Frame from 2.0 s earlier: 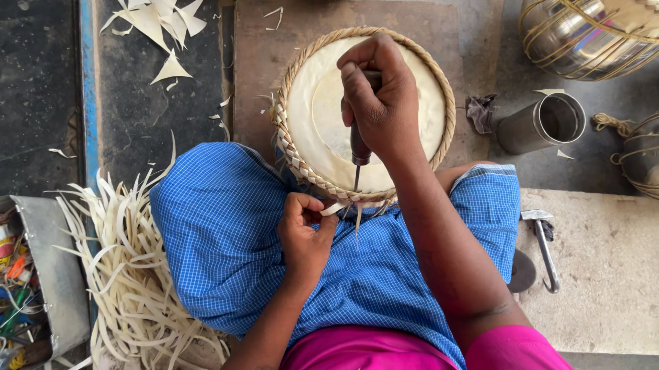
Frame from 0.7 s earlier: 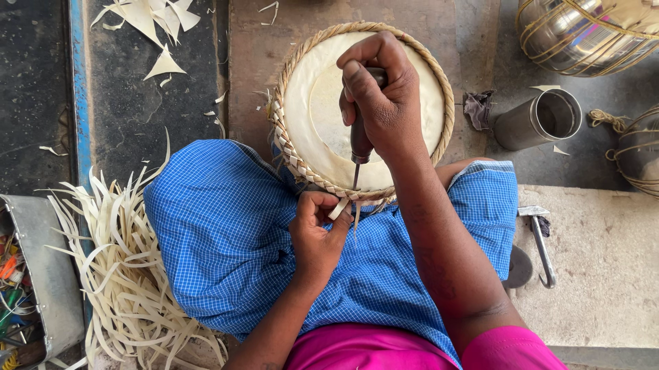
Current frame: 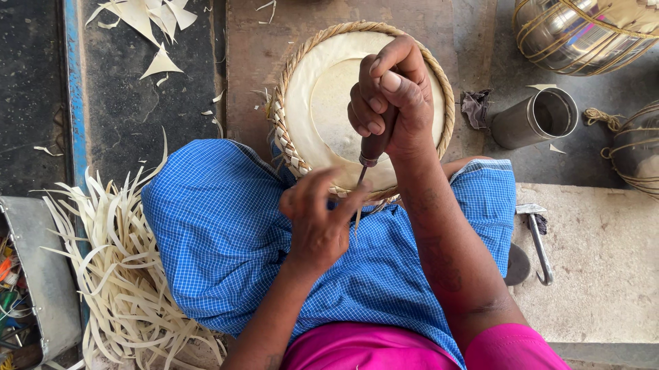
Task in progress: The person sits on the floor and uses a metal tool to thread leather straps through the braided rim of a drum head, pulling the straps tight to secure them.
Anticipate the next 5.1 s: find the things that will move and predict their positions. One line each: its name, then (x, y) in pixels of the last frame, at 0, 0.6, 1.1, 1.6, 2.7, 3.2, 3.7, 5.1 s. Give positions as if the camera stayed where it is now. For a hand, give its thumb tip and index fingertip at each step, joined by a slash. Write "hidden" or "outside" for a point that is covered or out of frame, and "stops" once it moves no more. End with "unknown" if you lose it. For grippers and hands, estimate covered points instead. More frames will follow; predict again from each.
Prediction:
wooden-handled awl: (375, 139) (369, 220) (366, 268) (366, 268) (366, 268) (366, 268) (357, 268) hidden
thin pale leather strap: (344, 201) (348, 192) (350, 185) hidden (356, 197) (360, 206) hidden (369, 161)
left hand: (347, 202)/(361, 185) (354, 206)/(368, 193) (343, 208)/(340, 180) (349, 212)/(346, 192) (354, 199)/(344, 195) (356, 205)/(352, 192) (357, 202)/(347, 190) (362, 175)/(354, 177)
right hand: (388, 74)/(381, 74) (466, 105)/(452, 57) (370, 238)/(360, 218) (405, 155)/(408, 154) (369, 175)/(375, 170) (364, 227)/(375, 226) (356, 267)/(363, 256) (533, 77)/(551, 62)

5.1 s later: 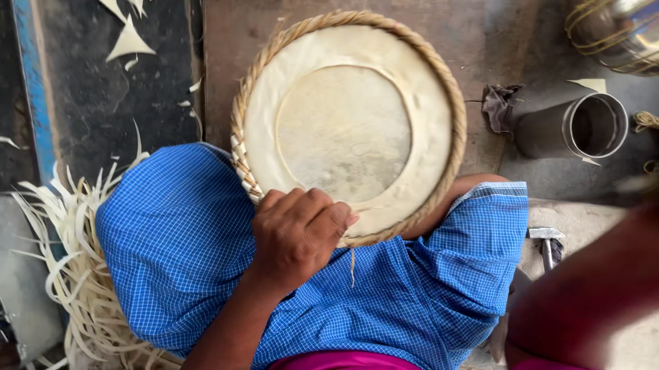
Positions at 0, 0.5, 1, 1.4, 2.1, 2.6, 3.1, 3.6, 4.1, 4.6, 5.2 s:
wooden-handled awl: hidden (398, 166) hidden hidden (402, 281) (355, 266) (367, 240) (369, 218) (368, 202) stops
drum with braided rim and hide head: (347, 128) (333, 122) (341, 108) (350, 111) (370, 155) (371, 149) (360, 157) stops
thin pale leather strap: (352, 265) (352, 265) (352, 265) (352, 265) (352, 265) (352, 265) (352, 265) (339, 267) (334, 259) (327, 251) (330, 248)
left hand: (353, 214)/(344, 216) (345, 215)/(340, 208) (337, 207)/(337, 205) (340, 206)/(332, 214) (349, 222)/(339, 227) (351, 224)/(340, 219) (318, 256)/(312, 251) (348, 274)/(340, 272) (343, 272)/(335, 268) (330, 256)/(316, 252) (335, 254)/(322, 247)
right hand: (616, 137)/(653, 119) (467, 133)/(487, 103) (350, 109)/(360, 106) (311, 148)/(326, 169) (376, 176)/(354, 215) (344, 169)/(330, 198) (362, 131)/(345, 147) (379, 151)/(377, 135) (355, 280)/(359, 275) (366, 267)/(373, 264) (360, 264)/(367, 262)

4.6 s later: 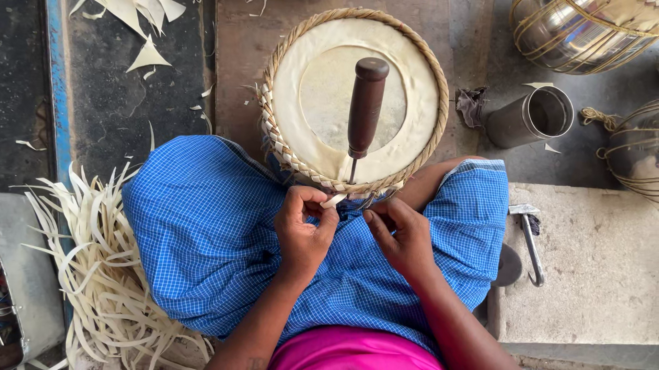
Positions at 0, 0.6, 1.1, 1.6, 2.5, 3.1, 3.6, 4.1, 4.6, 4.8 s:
wooden-handled awl: (364, 115) (364, 115) (364, 115) (364, 115) (364, 115) (378, 112) (367, 205) (359, 268) stops
thin pale leather strap: (333, 201) (335, 201) (340, 199) (342, 198) (344, 196) (350, 198) (354, 199) (364, 194) (370, 184) (360, 186)
left hand: (336, 204)/(325, 197) (339, 203)/(329, 194) (349, 200)/(335, 194) (354, 206)/(336, 193) (349, 203)/(343, 196) (352, 199)/(367, 188) (353, 203)/(368, 200) (351, 190)/(344, 177) (364, 195)/(349, 185) (367, 194)/(352, 187)
right hand: (367, 214)/(372, 213) (361, 215)/(367, 215) (362, 209)/(365, 202) (361, 210)/(358, 191) (384, 167)/(396, 148) (364, 88)/(391, 45) (510, 61)/outside (365, 214)/(369, 192) (361, 192)/(368, 182) (365, 181)/(370, 174)

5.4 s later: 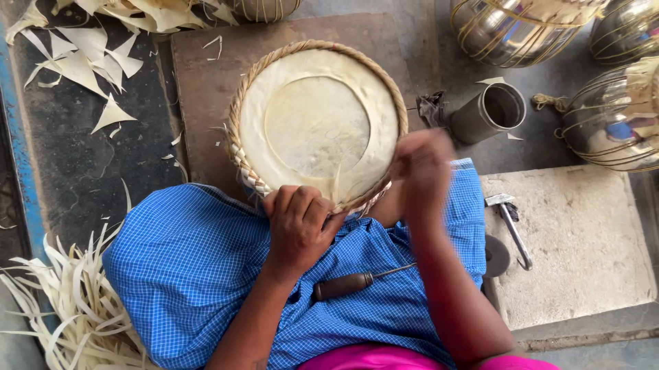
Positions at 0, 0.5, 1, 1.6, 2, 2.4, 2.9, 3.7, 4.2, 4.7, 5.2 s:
wooden-handled awl: (348, 284) (347, 289) (456, 148) (371, 122) (403, 156) (419, 179) (436, 198) (440, 195) (445, 203) (438, 201) (421, 202)
drum with braided rim and hide head: (318, 126) (316, 125) (307, 120) (295, 116) (288, 109) (288, 109) (277, 107) stops
left hand: (346, 210)/(331, 204) (342, 219)/(342, 198) (345, 214)/(349, 194) (342, 197)/(330, 178) (309, 187)/(312, 174) (314, 184)/(311, 175) (304, 188)/(307, 177) (309, 192)/(308, 179) stops
right hand: (410, 151)/(398, 156) (347, 298)/(335, 281) (529, 117)/(482, 129) (391, 94)/(389, 83) (438, 106)/(427, 104) (455, 158)/(429, 156) (466, 198)/(421, 198) (458, 212)/(424, 208) (462, 222)/(425, 215) (460, 222)/(418, 212) (439, 210)/(408, 204)

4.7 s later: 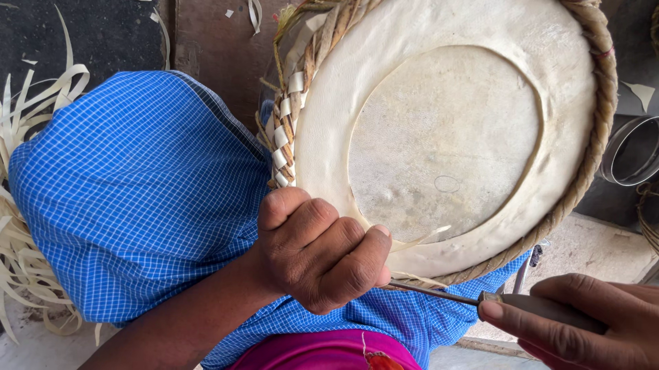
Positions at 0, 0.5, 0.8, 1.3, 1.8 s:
wooden-handled awl: (520, 308) (505, 312) (504, 318) (508, 330) (497, 329)
left hand: (383, 275)/(384, 235) (384, 278)/(386, 236) (379, 276)/(381, 234) (381, 274)/(380, 229) (391, 259)/(383, 226)
right hand: (527, 344)/(486, 308) (524, 342)/(482, 294) (519, 357)/(482, 315) (518, 368)/(478, 318) (498, 367)/(475, 322)

